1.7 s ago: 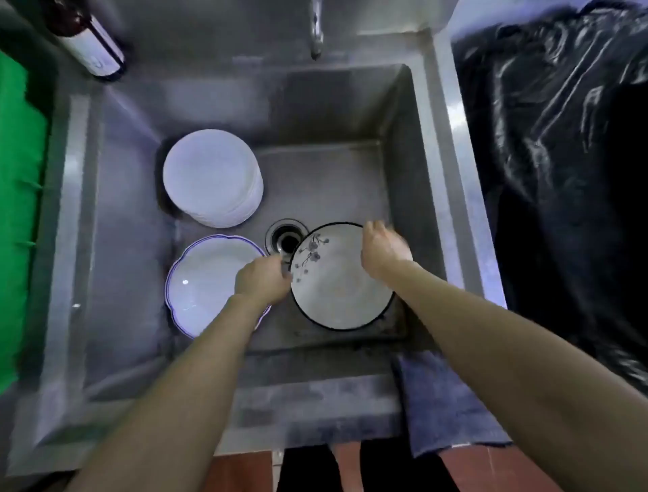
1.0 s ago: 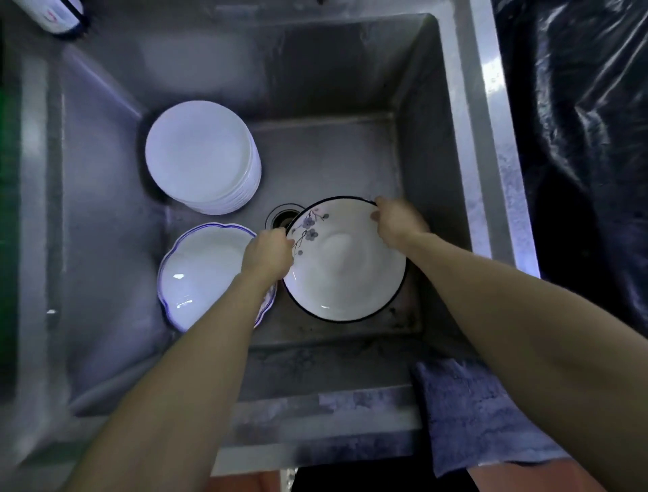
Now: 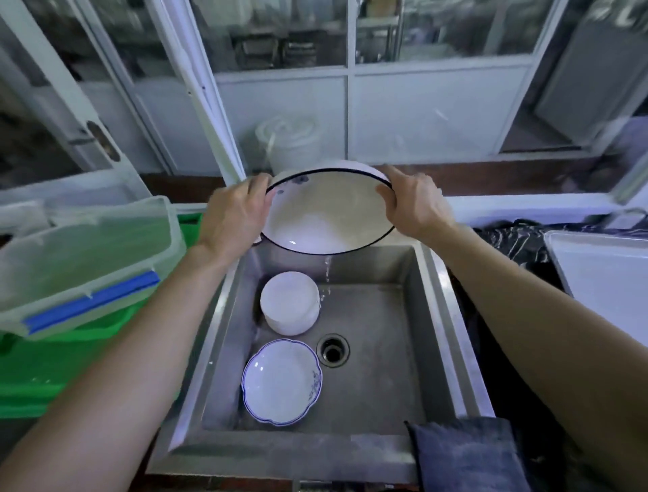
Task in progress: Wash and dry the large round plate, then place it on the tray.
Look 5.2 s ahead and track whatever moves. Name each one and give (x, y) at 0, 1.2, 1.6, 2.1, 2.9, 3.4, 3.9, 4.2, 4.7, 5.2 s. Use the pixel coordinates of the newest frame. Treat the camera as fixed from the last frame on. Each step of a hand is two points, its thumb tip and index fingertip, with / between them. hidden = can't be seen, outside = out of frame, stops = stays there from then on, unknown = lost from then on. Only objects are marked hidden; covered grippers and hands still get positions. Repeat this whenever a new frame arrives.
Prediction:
large round black-rimmed floral plate: (328, 209) (349, 166) (346, 186) (340, 197) (347, 264) (346, 323) (344, 419) (344, 435) (373, 407) (351, 347)
dark gray cloth: (466, 456) (466, 456) (466, 456) (466, 456) (466, 456) (466, 456) (468, 470) (491, 429) (356, 378) (337, 309)
left hand: (273, 181)/(262, 184) (263, 168)/(267, 156) (263, 192)/(267, 181) (267, 196)/(268, 189) (292, 274)/(290, 276) (322, 368)/(321, 352) (326, 483)/(327, 458) outside/(321, 479) (346, 469)/(335, 434) (321, 392)/(317, 360)
right hand: (386, 183)/(387, 178) (431, 145)/(419, 135) (420, 170)/(409, 162) (412, 179)/(403, 174) (395, 257)/(394, 255) (391, 344)/(387, 351) (455, 440)/(457, 431) (471, 396)/(472, 380) (332, 415)/(326, 370) (320, 333)/(319, 304)

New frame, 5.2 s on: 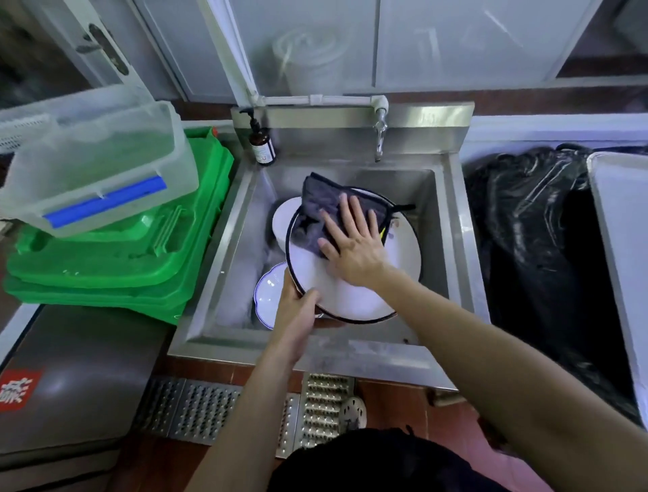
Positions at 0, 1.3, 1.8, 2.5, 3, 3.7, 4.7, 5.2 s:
large round black-rimmed floral plate: (352, 258) (377, 257) (331, 237) (356, 238) (350, 267) (355, 223) (327, 229) (375, 233)
dark gray cloth: (338, 215) (423, 218) (401, 261) (376, 158) (378, 184) (432, 158) (394, 242) (399, 165)
left hand: (319, 296)/(318, 269) (352, 297)/(348, 266) (306, 282)/(300, 260) (309, 267)/(315, 235) (309, 225)/(318, 222) (312, 234)/(315, 226) (319, 257)/(300, 237) (298, 205)/(318, 242)
right hand: (322, 243)/(323, 217) (384, 243)/(372, 221) (378, 290)/(359, 281) (355, 184)/(364, 163) (349, 206)/(346, 189) (373, 183)/(389, 161) (364, 263)/(374, 252) (407, 211)/(384, 179)

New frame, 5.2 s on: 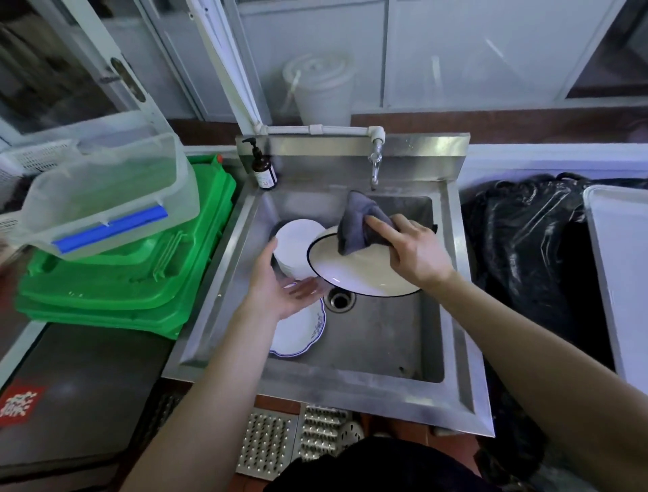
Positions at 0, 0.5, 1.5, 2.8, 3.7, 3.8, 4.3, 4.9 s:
large round black-rimmed floral plate: (362, 266) (352, 266) (318, 209) (329, 222) (333, 219) (331, 216) (333, 196) (315, 171)
dark gray cloth: (361, 223) (356, 246) (345, 176) (379, 238) (321, 154) (329, 174) (369, 162) (345, 213)
left hand: (287, 238)/(308, 272) (323, 259)/(322, 256) (329, 232)/(311, 175) (325, 230)/(301, 176) (323, 210)/(300, 182) (324, 212)/(300, 194) (324, 208)/(300, 163) (322, 188)/(280, 152)
right hand: (395, 245)/(372, 215) (398, 255)/(362, 239) (343, 202)/(340, 178) (382, 209)/(366, 219) (327, 180)/(320, 149) (330, 199)/(319, 167) (374, 142)/(372, 135) (331, 210)/(362, 191)

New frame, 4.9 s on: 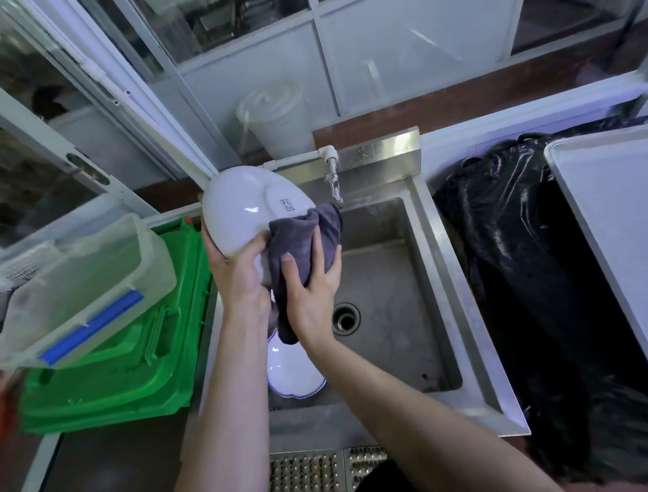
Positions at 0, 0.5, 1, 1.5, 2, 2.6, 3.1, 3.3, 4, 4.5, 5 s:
large round black-rimmed floral plate: (261, 221) (274, 240) (292, 296) (312, 256) (285, 259) (302, 273) (288, 269) (273, 274) (317, 290) (314, 310) (306, 319)
dark gray cloth: (302, 254) (276, 182) (365, 265) (376, 295) (304, 195) (344, 249) (304, 234) (323, 246) (368, 271) (281, 259) (292, 289)
left hand: (271, 237)/(223, 212) (275, 248)/(240, 202) (301, 246)/(314, 223) (306, 282)/(260, 239) (301, 271)/(260, 224) (307, 289)/(280, 234) (310, 287)/(285, 237) (301, 302)/(313, 250) (282, 315)/(289, 307) (284, 332)/(289, 315) (275, 341)/(281, 330)
right hand: (285, 256)/(314, 225) (258, 162)/(262, 146) (339, 226)/(329, 230) (355, 261)/(357, 263) (297, 181)/(299, 159) (338, 214)/(327, 226) (295, 217)/(303, 205) (311, 234)/(321, 220) (366, 277)/(365, 252) (301, 273)/(301, 245) (316, 309)/(292, 288)

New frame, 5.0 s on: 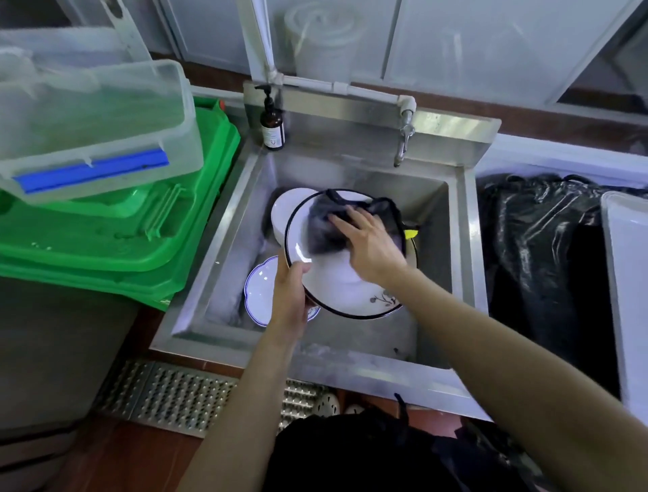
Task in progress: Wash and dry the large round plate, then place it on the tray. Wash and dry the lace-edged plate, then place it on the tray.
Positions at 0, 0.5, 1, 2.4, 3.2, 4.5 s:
large round black-rimmed floral plate: (346, 258) (344, 249) (336, 239) (371, 317) (630, 375) outside
dark gray cloth: (349, 223) (321, 235) (320, 258) (463, 385) (451, 381) (451, 381)
left hand: (309, 267)/(313, 259) (303, 256)/(303, 249) (285, 240)/(292, 244) (349, 350)/(340, 332) (640, 365)/(628, 383) (443, 384)/(434, 358)
right hand: (355, 252)/(336, 223) (312, 269)/(301, 235) (315, 278)/(305, 258) (461, 401)/(452, 370) outside (525, 360)/(510, 338)

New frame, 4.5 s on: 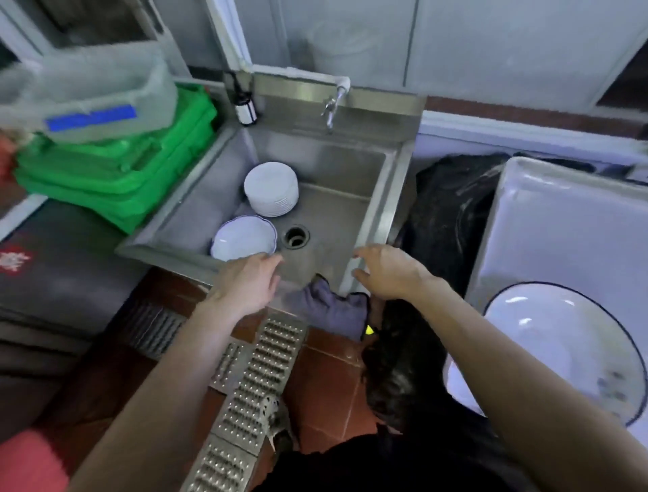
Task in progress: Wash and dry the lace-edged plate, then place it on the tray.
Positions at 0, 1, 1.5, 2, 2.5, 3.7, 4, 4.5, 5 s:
blue-rimmed scalloped plate: (244, 240) (244, 240) (248, 248) (247, 178) (236, 107) (257, 188) (255, 155) (254, 189) (274, 202)
left hand: (278, 274)/(281, 258) (222, 236)/(229, 225) (233, 228)/(242, 221) (229, 167)/(230, 156) (212, 92)/(204, 93) (213, 183)/(212, 179) (208, 151)/(202, 149) (216, 177)/(209, 178) (240, 192)/(232, 180)
right hand: (356, 269)/(358, 257) (271, 255)/(278, 258) (268, 260)/(273, 262) (281, 191)/(285, 193) (282, 129)/(276, 120) (301, 215)/(297, 184) (307, 187)/(302, 154) (299, 206)/(295, 186) (309, 231)/(311, 236)

